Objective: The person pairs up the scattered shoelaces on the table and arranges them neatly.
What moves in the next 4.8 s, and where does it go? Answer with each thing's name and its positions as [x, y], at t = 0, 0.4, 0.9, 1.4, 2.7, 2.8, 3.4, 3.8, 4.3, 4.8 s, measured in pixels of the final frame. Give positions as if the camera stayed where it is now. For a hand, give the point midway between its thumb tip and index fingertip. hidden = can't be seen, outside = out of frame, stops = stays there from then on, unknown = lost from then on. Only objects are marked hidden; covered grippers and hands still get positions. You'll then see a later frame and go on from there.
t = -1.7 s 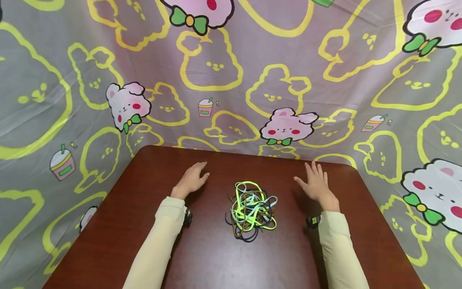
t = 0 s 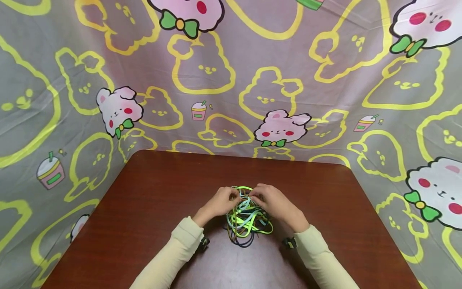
brown shoelace: [245, 196] [247, 188] [249, 182] [253, 174] [251, 160] [251, 160] [250, 158] stops
left hand: [240, 201] [240, 196] [230, 186] [221, 178] [187, 160] [184, 159] [169, 153] [158, 151] [149, 150] [143, 152]
right hand: [250, 199] [255, 190] [269, 184] [285, 175] [317, 163] [320, 163] [332, 161] [339, 161] [348, 159] [354, 164]

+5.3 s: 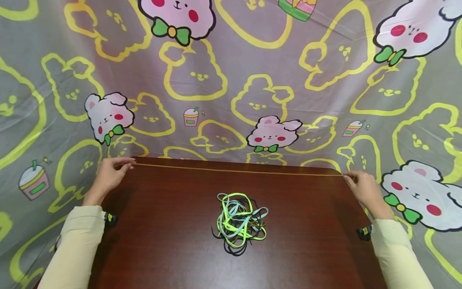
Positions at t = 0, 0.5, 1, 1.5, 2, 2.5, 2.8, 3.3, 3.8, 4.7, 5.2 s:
brown shoelace: [240, 171] [239, 176] [237, 180] [236, 180] [236, 174] [237, 174] [239, 173] [239, 173] stops
brown shoelace: hidden hidden hidden hidden hidden hidden [259, 227] [259, 227] [259, 227] [258, 224] [251, 208]
left hand: [131, 162] [132, 169] [130, 174] [128, 176] [132, 170] [137, 170] [140, 171] [142, 171] [146, 168] [231, 192] [251, 205]
right hand: [345, 177] [345, 182] [340, 185] [337, 186] [338, 183] [336, 181] [335, 182] [334, 182] [331, 178] [261, 222] [254, 214]

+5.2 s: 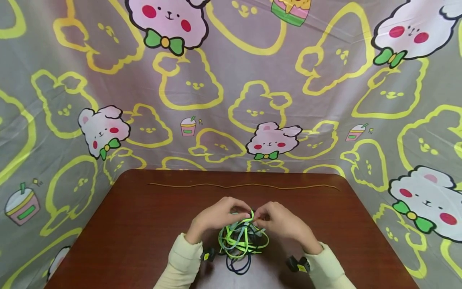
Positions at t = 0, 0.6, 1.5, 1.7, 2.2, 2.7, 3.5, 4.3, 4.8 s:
brown shoelace: [253, 218] [248, 209] [259, 202] [262, 199] [258, 195] [255, 192] [256, 188] [261, 193] [262, 176]
tangled bunch of shoelaces: [242, 238] [238, 237] [236, 237] [236, 237] [235, 237] [233, 237] [214, 244] [209, 243] [213, 231]
left hand: [251, 216] [247, 218] [248, 211] [246, 212] [234, 208] [221, 204] [219, 202] [217, 209] [223, 182]
right hand: [254, 226] [247, 207] [276, 198] [284, 193] [302, 182] [317, 178] [340, 171] [367, 174] [363, 174]

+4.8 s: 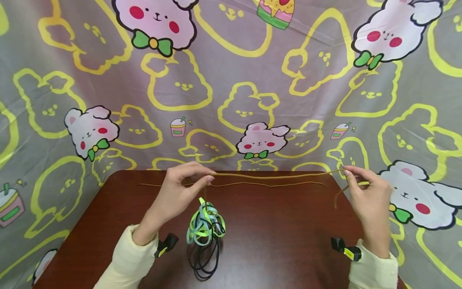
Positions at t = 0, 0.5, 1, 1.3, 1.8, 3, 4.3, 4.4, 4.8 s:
brown shoelace: [253, 175] [260, 170] [275, 198] [279, 206] [274, 190] [267, 202] [259, 159] [258, 158] [251, 157]
tangled bunch of shoelaces: [205, 230] [208, 238] [211, 247] [211, 250] [205, 244] [215, 242] stops
left hand: [214, 180] [217, 177] [227, 224] [222, 239] [216, 202] unknown
right hand: [346, 169] [355, 162] [369, 158] [373, 158] [372, 163] [347, 167] [351, 158] stops

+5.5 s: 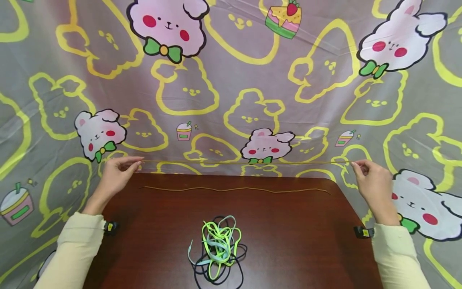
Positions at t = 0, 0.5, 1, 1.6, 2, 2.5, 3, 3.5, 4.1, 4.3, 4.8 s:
brown shoelace: [247, 164] [243, 166] [237, 176] [235, 190] [234, 198] [234, 202] [233, 196] [233, 190] stops
left hand: [141, 162] [133, 165] [129, 172] [124, 184] [126, 191] [128, 200] [133, 195] [134, 192] [137, 190] [141, 183] [191, 186]
right hand: [355, 165] [351, 169] [341, 180] [341, 194] [343, 205] [340, 206] [335, 201] [334, 198] [332, 198] [331, 193] [283, 186]

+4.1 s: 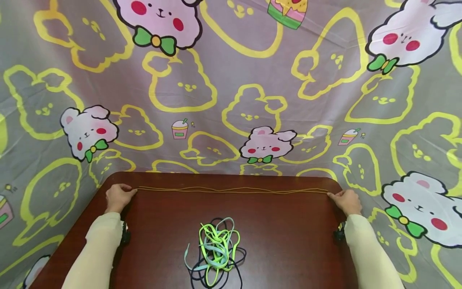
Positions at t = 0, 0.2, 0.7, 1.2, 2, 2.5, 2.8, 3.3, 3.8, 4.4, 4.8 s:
light blue shoelace: [215, 246] [215, 246] [215, 246] [215, 246] [227, 225] [229, 222] [232, 220] [236, 216] [238, 213] [240, 206] [242, 203]
left hand: [131, 190] [135, 183] [188, 187] [220, 214] [227, 218] [233, 222] [236, 223] [234, 216] [233, 212] [230, 209] [229, 209]
right hand: [334, 199] [333, 193] [284, 187] [234, 215] [230, 228] [231, 224] [232, 224] [240, 224] [243, 222] [252, 212] [260, 205]

